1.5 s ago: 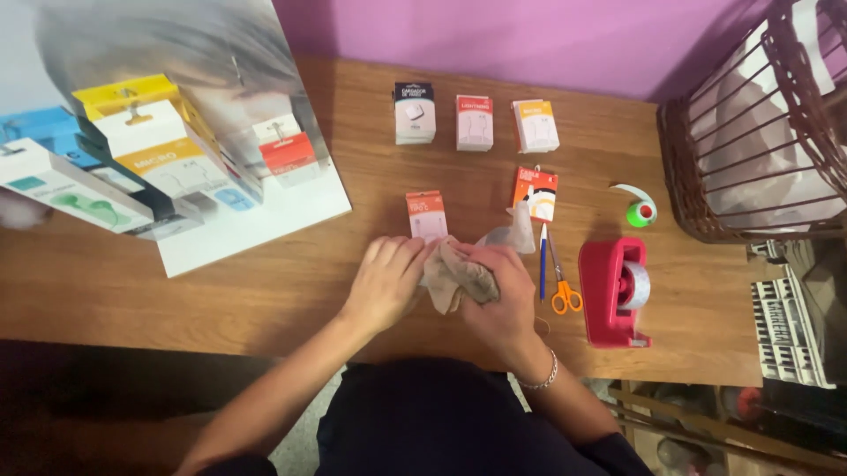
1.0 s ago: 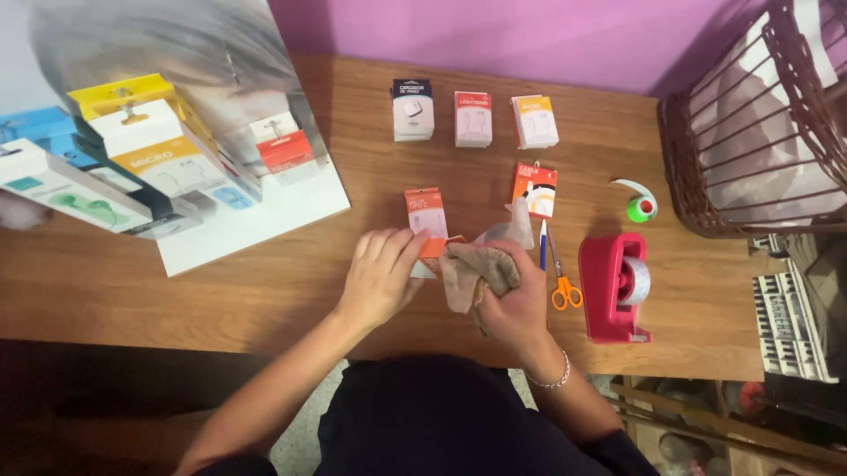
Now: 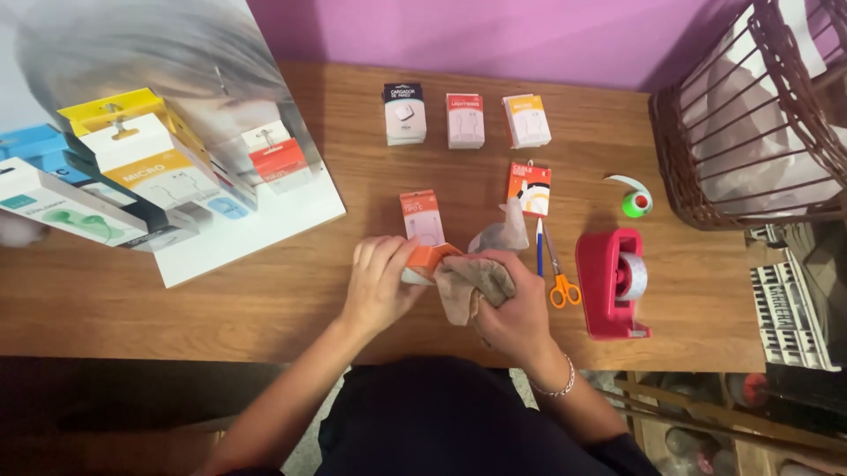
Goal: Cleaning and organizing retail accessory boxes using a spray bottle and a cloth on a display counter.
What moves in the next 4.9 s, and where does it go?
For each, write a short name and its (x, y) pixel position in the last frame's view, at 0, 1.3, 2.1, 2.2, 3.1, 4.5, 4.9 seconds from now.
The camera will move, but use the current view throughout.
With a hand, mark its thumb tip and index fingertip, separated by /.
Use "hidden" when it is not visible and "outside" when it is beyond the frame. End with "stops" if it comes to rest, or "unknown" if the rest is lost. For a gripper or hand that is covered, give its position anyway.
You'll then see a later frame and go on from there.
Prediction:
beige cleaning cloth: (470, 284) (450, 295) (410, 283) (430, 259) (411, 298) (410, 350) (395, 366)
orange and white Tipo C cable box: (426, 263) (396, 257) (383, 281) (394, 282) (401, 241) (398, 274) (390, 269)
left hand: (424, 273)/(416, 242) (394, 293)/(377, 220) (400, 292)/(407, 221) (402, 288)/(406, 222) (390, 243)/(387, 224) (389, 250)/(403, 239) (377, 249)/(396, 237)
right hand: (471, 286)/(473, 259) (445, 294)/(453, 277) (408, 284)/(431, 272) (422, 257)/(444, 251) (409, 309)/(410, 299) (407, 342)/(415, 328) (400, 379)/(401, 359)

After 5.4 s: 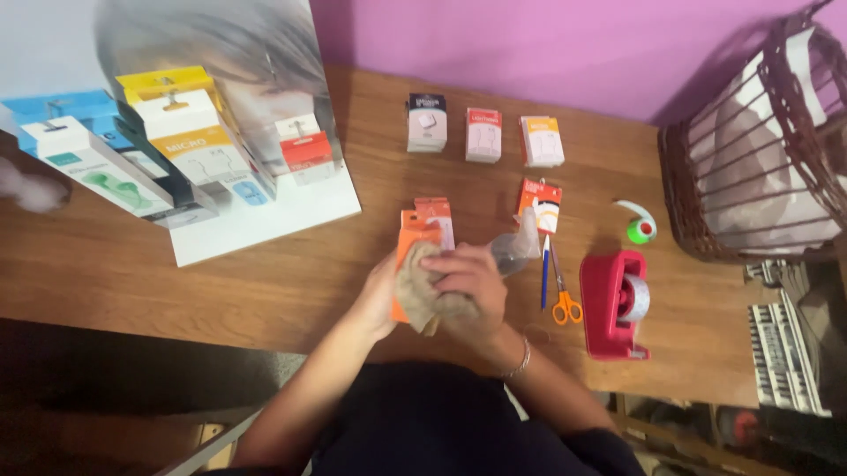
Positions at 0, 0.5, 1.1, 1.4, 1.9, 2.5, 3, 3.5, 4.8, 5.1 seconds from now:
beige cleaning cloth: (425, 287) (442, 277) (438, 281) (413, 316) (425, 303) (439, 301) (444, 300) (548, 349) (540, 327) (503, 313)
orange and white Tipo C cable box: (412, 258) (396, 274) (392, 274) (399, 258) (385, 246) (399, 269) (393, 248) (520, 163) (545, 204) (545, 204)
orange and white Tipo C cable box: (435, 217) (435, 217) (435, 217) (435, 217) (435, 217) (435, 217) (435, 217) (435, 217) (444, 225) (415, 239)
left hand: (405, 231)/(451, 239) (382, 266)/(407, 218) (381, 267)/(415, 233) (390, 269)/(421, 232) (336, 259)/(365, 192) (371, 221)/(421, 234) (370, 210)/(393, 210) (518, 143)/(510, 139) (449, 251)/(407, 214) (429, 279)/(386, 225)
right hand: (427, 299)/(433, 288) (428, 284)/(446, 274) (431, 293)/(446, 281) (411, 322)/(419, 310) (420, 298)/(436, 302) (443, 325)/(453, 279) (434, 306)/(441, 282) (550, 366)/(545, 338) (543, 336)/(539, 314) (495, 318)/(504, 297)

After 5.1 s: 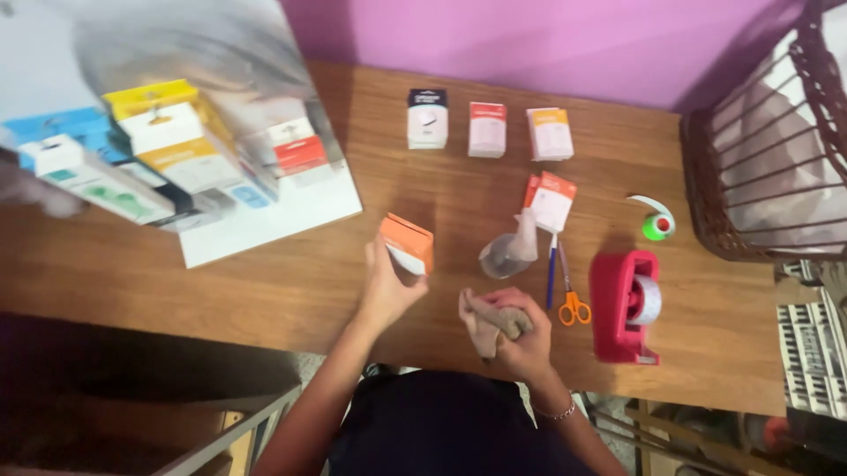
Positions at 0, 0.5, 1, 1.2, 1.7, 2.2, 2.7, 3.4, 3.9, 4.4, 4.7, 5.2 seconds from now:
beige cleaning cloth: (491, 323) (427, 307) (403, 298) (393, 326) (393, 345) (405, 322) (386, 340) (431, 275) (398, 271) (432, 326) (428, 327) (432, 318)
orange and white Tipo C cable box: (406, 245) (357, 295) (365, 292) (364, 291) (371, 290) (373, 295) (377, 289) (377, 282) (377, 296) (381, 277) (388, 279) (384, 293)
left hand: (424, 284)/(381, 229) (397, 316)/(378, 264) (370, 316)/(373, 265) (367, 318)/(370, 264) (381, 311)/(376, 265) (385, 310)/(384, 266) (389, 315)/(385, 261) (394, 313)/(399, 267) (390, 307)/(390, 256) (385, 304)/(380, 253) (388, 300)/(390, 256) (390, 306)/(393, 270)
right hand: (482, 328)/(494, 306) (421, 313)/(433, 278) (389, 315)/(407, 292) (382, 322)/(391, 311) (379, 341)/(391, 321) (390, 324)/(402, 302) (377, 326)/(385, 310) (405, 305)/(440, 269) (391, 274)/(401, 269) (424, 342)/(415, 291) (434, 340)/(405, 274) (439, 336)/(417, 270)

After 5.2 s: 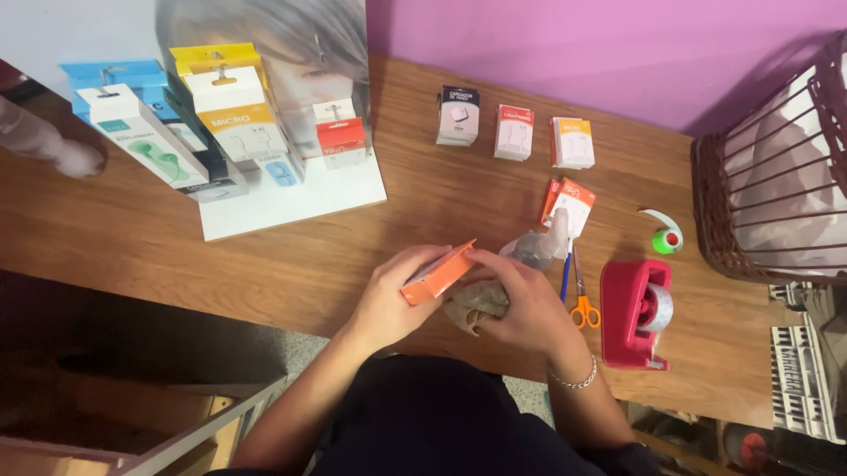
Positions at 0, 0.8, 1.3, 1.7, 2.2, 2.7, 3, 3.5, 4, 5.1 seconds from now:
beige cleaning cloth: (475, 304) (471, 275) (473, 286) (458, 278) (451, 291) (469, 281) (446, 317) (467, 267) (454, 292) (467, 268)
orange and white Tipo C cable box: (438, 274) (440, 244) (390, 223) (416, 258) (422, 269) (425, 286) (403, 272) (428, 282) (406, 287) (434, 285)
left hand: (439, 288)/(448, 252) (461, 277)/(449, 225) (374, 220)/(341, 200) (408, 235)/(406, 218) (412, 234)/(425, 224) (414, 235)/(434, 234) (368, 226)/(394, 212) (424, 234)/(451, 227) (390, 232)/(415, 227) (465, 297)/(446, 239)
right hand: (479, 323)/(465, 255) (451, 310)/(479, 271) (468, 287)/(482, 262) (443, 288)/(459, 264) (447, 301)/(446, 287) (461, 322)/(460, 308) (434, 323)/(460, 299) (449, 274)/(475, 261) (435, 308)/(461, 279) (471, 280)/(471, 266)

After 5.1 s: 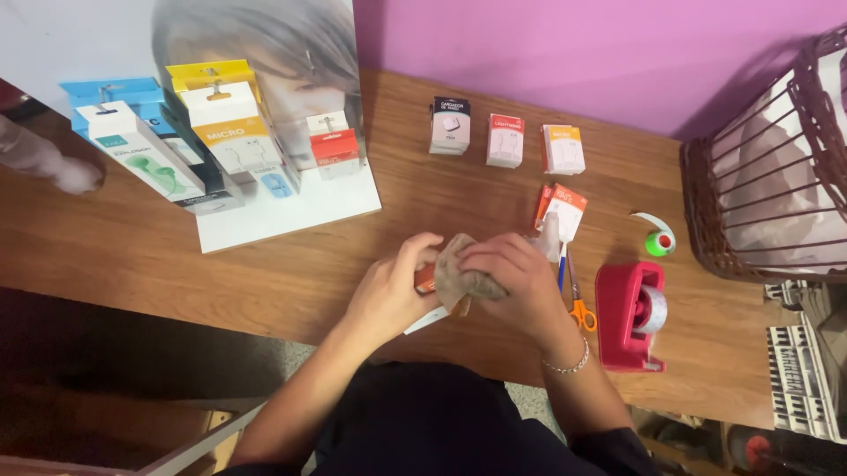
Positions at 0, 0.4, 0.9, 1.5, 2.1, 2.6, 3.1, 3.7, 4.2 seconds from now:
beige cleaning cloth: (459, 272) (484, 275) (511, 274) (432, 316) (454, 324) (504, 306) (491, 325) (488, 341) (488, 341)
orange and white Tipo C cable box: (565, 213) (565, 213) (565, 213) (565, 213) (565, 213) (565, 213) (565, 213) (578, 214) (587, 212)
orange and white Tipo C cable box: (426, 288) (428, 265) (428, 280) (411, 258) (428, 257) (458, 254) (479, 200) (533, 186) (539, 211)
left hand: (457, 299)/(437, 243) (443, 274)/(420, 231) (415, 244)/(420, 226) (424, 234)/(398, 227) (390, 224)/(409, 201) (431, 232)/(456, 195) (477, 172)/(489, 160) (539, 159)/(542, 147) (564, 178)/(553, 173)
right hand: (462, 282)/(462, 268) (488, 281)/(477, 270) (491, 270)/(514, 251) (427, 316)/(430, 307) (446, 333)/(462, 319) (506, 305)/(512, 284) (508, 324)/(504, 305) (571, 239)/(586, 183) (566, 229)/(591, 188)

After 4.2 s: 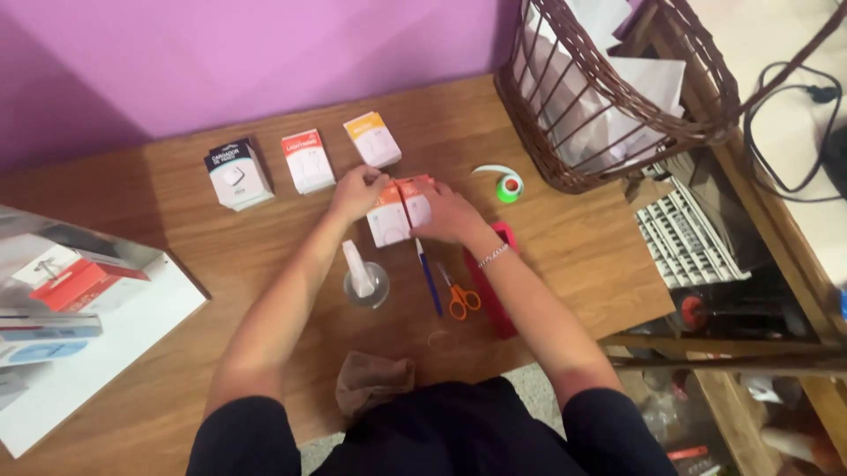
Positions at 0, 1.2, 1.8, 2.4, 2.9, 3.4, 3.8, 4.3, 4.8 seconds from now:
orange and white Tipo C cable box: (386, 214) (408, 207) stops
left hand: (390, 173)/(381, 170) (276, 285)/(280, 277) (35, 373)/outside outside outside outside outside outside outside
right hand: (403, 234)/(412, 177) (413, 245)/(418, 197) (441, 285)/(438, 280) (26, 417)/outside outside outside outside outside outside

